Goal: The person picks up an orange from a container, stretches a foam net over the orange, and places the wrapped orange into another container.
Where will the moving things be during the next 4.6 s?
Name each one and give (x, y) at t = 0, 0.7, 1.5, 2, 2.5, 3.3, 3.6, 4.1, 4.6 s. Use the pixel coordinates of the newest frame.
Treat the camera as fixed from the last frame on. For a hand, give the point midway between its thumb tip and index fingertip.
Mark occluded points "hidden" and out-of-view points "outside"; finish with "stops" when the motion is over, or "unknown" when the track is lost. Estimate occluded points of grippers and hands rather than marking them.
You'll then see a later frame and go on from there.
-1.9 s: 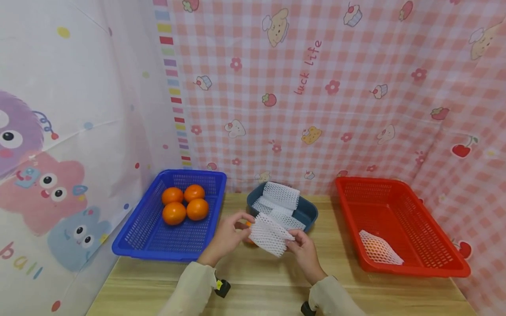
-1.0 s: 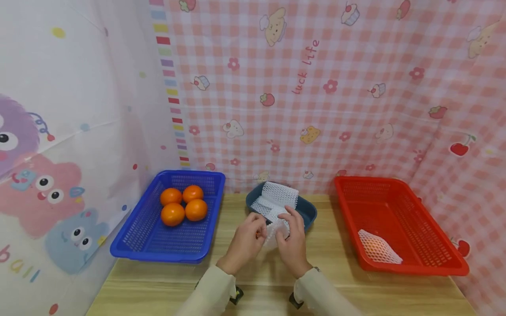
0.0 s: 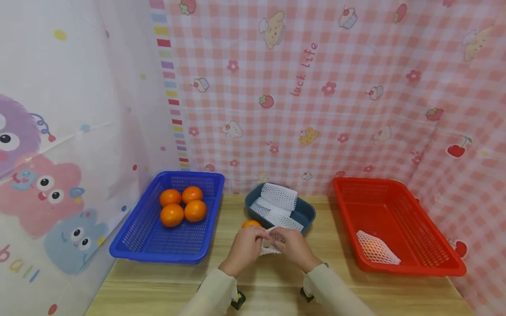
orange: (251, 230) (251, 230) (252, 231) (245, 221) (261, 224) (264, 237) (264, 235) (261, 230) (261, 226)
white foam net: (270, 241) (271, 241) (274, 238) (274, 239) (270, 243) (273, 244) (273, 242) (262, 222) (262, 219)
left hand: (264, 232) (262, 229) (252, 222) (243, 216) (256, 217) (262, 230) (258, 225) (258, 224) (254, 221)
right hand: (267, 234) (271, 232) (275, 233) (275, 235) (269, 234) (275, 226) (277, 231) (270, 229) (270, 226)

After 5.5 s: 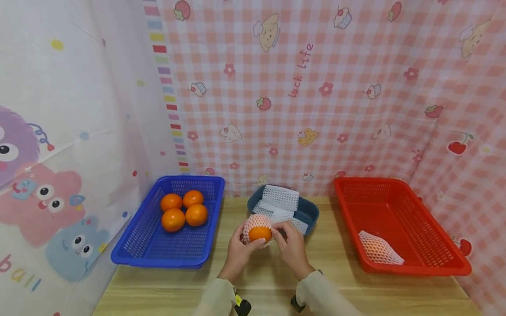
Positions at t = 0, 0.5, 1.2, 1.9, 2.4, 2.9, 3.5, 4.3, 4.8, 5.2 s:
orange: (259, 231) (256, 225) (262, 241) (272, 242) (276, 244) (286, 242) (366, 218) (405, 244) (403, 246) (411, 252)
white foam net: (257, 225) (256, 225) (260, 241) (270, 241) (273, 244) (283, 241) (363, 217) (402, 243) (399, 242) (413, 250)
left hand: (254, 224) (251, 222) (257, 231) (230, 216) (217, 222) (219, 226) stops
right hand: (269, 226) (261, 238) (264, 238) (271, 238) (275, 241) (284, 238) (361, 216) (398, 242) (393, 237) (349, 220)

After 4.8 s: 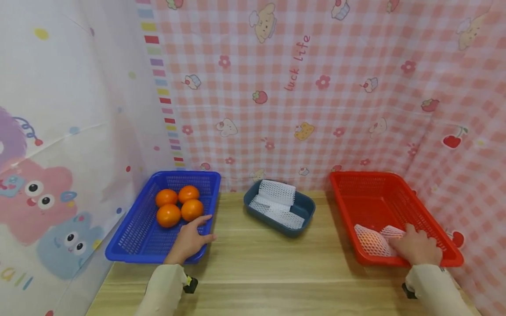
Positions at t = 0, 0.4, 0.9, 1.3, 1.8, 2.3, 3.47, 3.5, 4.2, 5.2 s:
orange: (397, 239) (405, 245) stops
white foam net: (394, 235) (407, 243) stops
orange: (168, 215) (168, 215) (168, 215) (168, 215) (168, 215) (176, 220) (212, 194) (213, 195) (239, 216) (250, 225)
left hand: (215, 222) (215, 222) (214, 222) (204, 209) (179, 195) (183, 216) (216, 187) (217, 187) (240, 205) (253, 219)
right hand: (388, 230) (345, 214) (339, 220) stops

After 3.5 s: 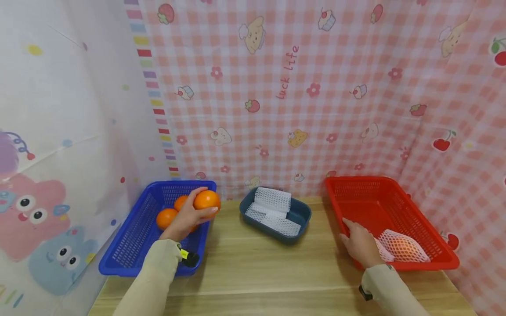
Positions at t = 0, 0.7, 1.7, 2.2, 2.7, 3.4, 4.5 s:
orange: (207, 203) (234, 223) (246, 232) stops
left hand: (212, 195) (235, 212) (249, 227) (235, 214) (212, 219) stops
right hand: (336, 225) (335, 225) (336, 224) (335, 225) (335, 224) (327, 213) (283, 221)

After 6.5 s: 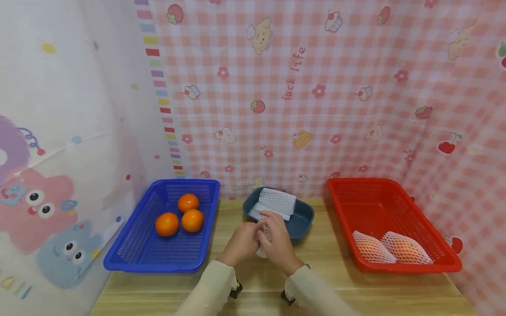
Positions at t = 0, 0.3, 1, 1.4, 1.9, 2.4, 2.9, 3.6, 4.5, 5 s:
orange: (248, 231) (248, 231) (248, 231) (248, 232) (249, 233) (249, 233) (249, 225) (269, 239) (258, 239) (261, 237)
white foam net: (263, 241) (261, 247) (265, 241) (267, 243) (273, 245) (275, 246) (272, 247) (273, 255) (264, 231) (266, 227)
left hand: (261, 232) (260, 234) (261, 233) (262, 230) (248, 219) (251, 229) (249, 220) (266, 232) (259, 229) (257, 226)
right hand: (258, 224) (257, 233) (265, 234) (264, 236) (272, 240) (275, 244) (272, 242) (272, 233) (269, 235) (274, 230)

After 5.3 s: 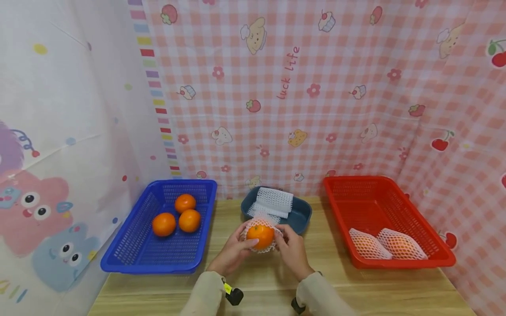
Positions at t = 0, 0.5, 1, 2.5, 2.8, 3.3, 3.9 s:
orange: (260, 236) (255, 231) (257, 229) (269, 246) (280, 247) (296, 245) (344, 206)
white foam net: (262, 226) (258, 227) (260, 226) (270, 244) (281, 245) (296, 244) (344, 205)
left hand: (254, 226) (252, 223) (251, 222) (249, 223) (225, 212) (209, 223) (211, 225)
right hand: (271, 228) (262, 237) (262, 239) (267, 241) (277, 241) (292, 240) (339, 204)

